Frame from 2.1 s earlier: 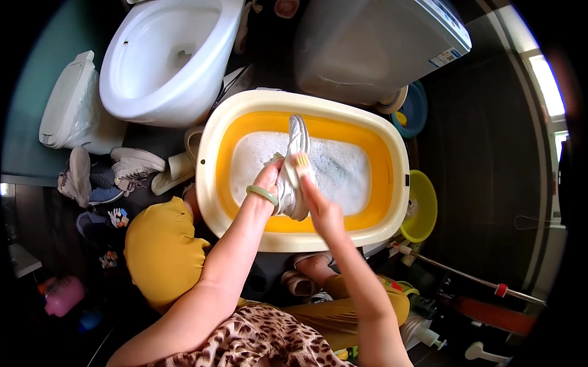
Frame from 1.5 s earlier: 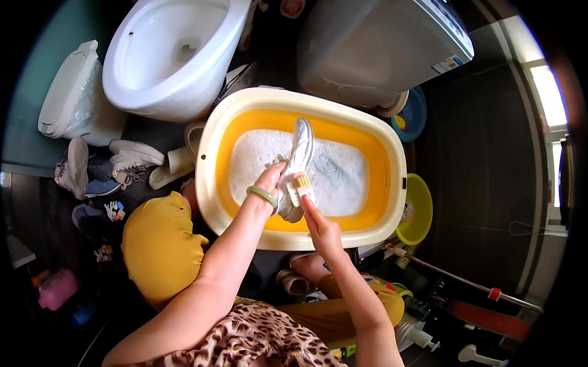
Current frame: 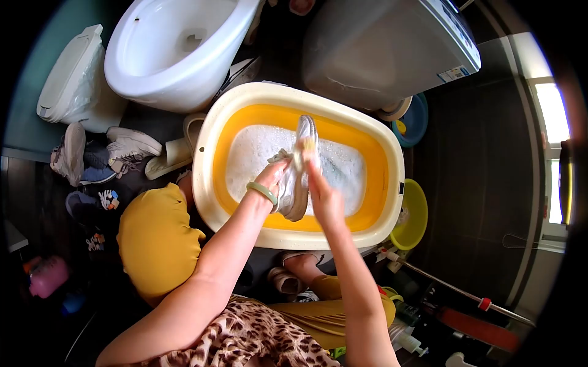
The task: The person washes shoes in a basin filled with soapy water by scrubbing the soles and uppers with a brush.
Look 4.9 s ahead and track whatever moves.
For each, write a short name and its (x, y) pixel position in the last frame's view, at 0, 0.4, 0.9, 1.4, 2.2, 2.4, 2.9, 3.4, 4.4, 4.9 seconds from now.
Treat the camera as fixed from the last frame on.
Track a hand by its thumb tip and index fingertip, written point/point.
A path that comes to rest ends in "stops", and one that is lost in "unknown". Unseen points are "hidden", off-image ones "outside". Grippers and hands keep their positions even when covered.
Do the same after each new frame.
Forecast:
shoe scrub brush: (309, 150) (323, 120) (324, 130) (325, 151) (334, 137) (312, 172) (314, 174) (319, 164) (330, 150) (332, 151)
left hand: (282, 142)/(291, 142) (286, 146)/(293, 146) (289, 154)/(293, 151) (293, 157)/(298, 151) (287, 153)/(291, 151) (285, 153)/(290, 151) (285, 154)/(290, 152) (285, 153)/(291, 153) (290, 155)/(296, 154) (296, 160)/(300, 153)
right hand: (302, 168)/(304, 149) (316, 133)/(316, 118) (317, 133)/(317, 123) (314, 159)/(318, 146) (320, 146)/(325, 133) (302, 178)/(307, 163) (302, 180)/(309, 165) (306, 174)/(312, 159) (316, 160)/(321, 146) (320, 159)/(325, 146)

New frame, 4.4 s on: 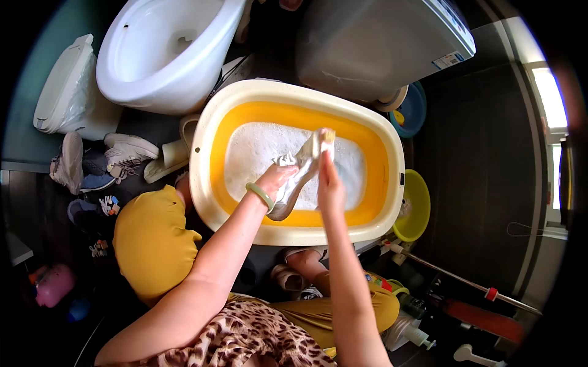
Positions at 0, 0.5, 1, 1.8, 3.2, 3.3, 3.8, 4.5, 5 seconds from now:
white sneaker: (296, 174) (299, 174) (318, 161) (321, 163) (289, 165) stops
shoe scrub brush: (327, 143) (330, 144) (378, 145) (401, 147) (316, 151) (339, 158) (319, 154) (317, 148) (345, 156)
left hand: (288, 150)/(294, 149) (293, 155)/(298, 148) (311, 171)/(311, 162) (274, 133)/(301, 132) (299, 153)/(300, 148) (296, 158)/(300, 152) (291, 155)/(297, 148) (289, 154)/(297, 146) (288, 151)/(297, 144)
right hand: (314, 154)/(318, 139) (318, 152)/(322, 139) (363, 145)/(363, 154) (366, 155)/(369, 148) (317, 165)/(320, 147) (332, 161)/(336, 147) (316, 164)/(318, 148) (315, 162)/(320, 144) (336, 159)/(342, 144)

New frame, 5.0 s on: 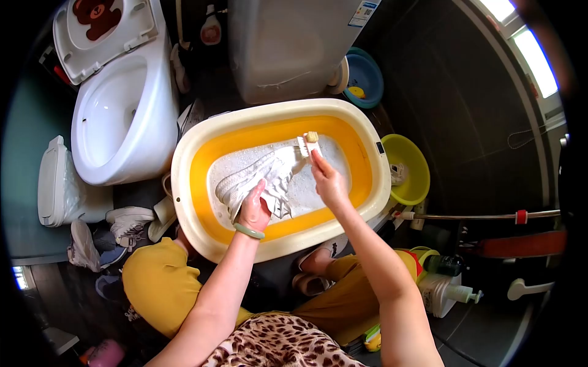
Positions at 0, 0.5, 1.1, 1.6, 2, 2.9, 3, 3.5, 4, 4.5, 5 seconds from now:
white sneaker: (261, 178) (267, 173) (258, 178) (266, 172) (268, 172) (271, 178) (274, 180) (288, 168) (272, 182) (264, 185) (258, 181)
shoe scrub brush: (311, 147) (262, 165) (306, 151) (250, 175) (254, 173) (313, 142) (311, 144) (327, 128) (334, 167) (297, 193) (289, 167)
left hand: (254, 165)/(262, 156) (258, 165)/(265, 156) (264, 166)/(267, 159) (259, 164)/(263, 159) (265, 167)/(266, 159) (235, 160)/(245, 157) (235, 158)/(248, 157) (241, 172)/(252, 175) (289, 168)/(307, 167) (274, 174)/(282, 169) (272, 165)/(280, 159)
right hand: (302, 153)/(304, 137) (269, 178)/(263, 160) (301, 158)/(300, 142) (266, 188)/(258, 170) (272, 184)/(266, 165) (310, 154)/(307, 148) (307, 160)/(307, 155) (310, 138)/(312, 141) (309, 176)/(310, 179) (289, 207)/(294, 189) (284, 182)/(285, 165)

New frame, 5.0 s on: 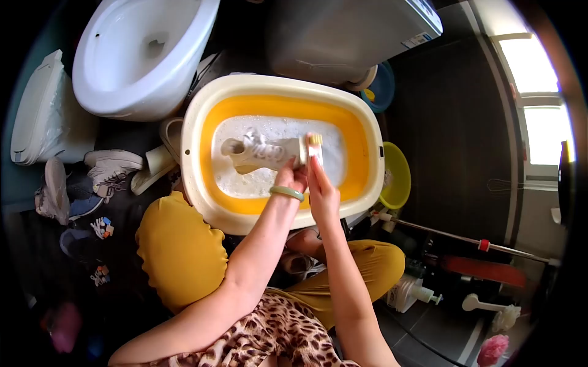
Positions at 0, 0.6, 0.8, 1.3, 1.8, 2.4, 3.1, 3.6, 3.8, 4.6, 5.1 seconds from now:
shoe scrub brush: (312, 149) (306, 156) (309, 158) (313, 140) (328, 156) (318, 169) (315, 158) (312, 155) (306, 160) (306, 176) (321, 159)
left hand: (284, 140)/(292, 137) (286, 143)/(294, 138) (284, 151)/(291, 147) (285, 148)/(290, 145) (287, 145)/(292, 142) (288, 147)/(293, 144) (289, 146)/(298, 144) (294, 151)/(298, 148) (289, 148)/(295, 146) (291, 148)/(297, 145) (292, 154)/(298, 149)
right hand: (304, 162)/(309, 146) (296, 169)/(300, 153) (300, 172)/(305, 157) (303, 155)/(305, 140) (314, 172)/(319, 155) (308, 183)/(311, 165) (301, 175)/(306, 157) (304, 172)/(305, 154) (301, 173)/(303, 155) (299, 189)/(302, 172) (310, 174)/(314, 158)

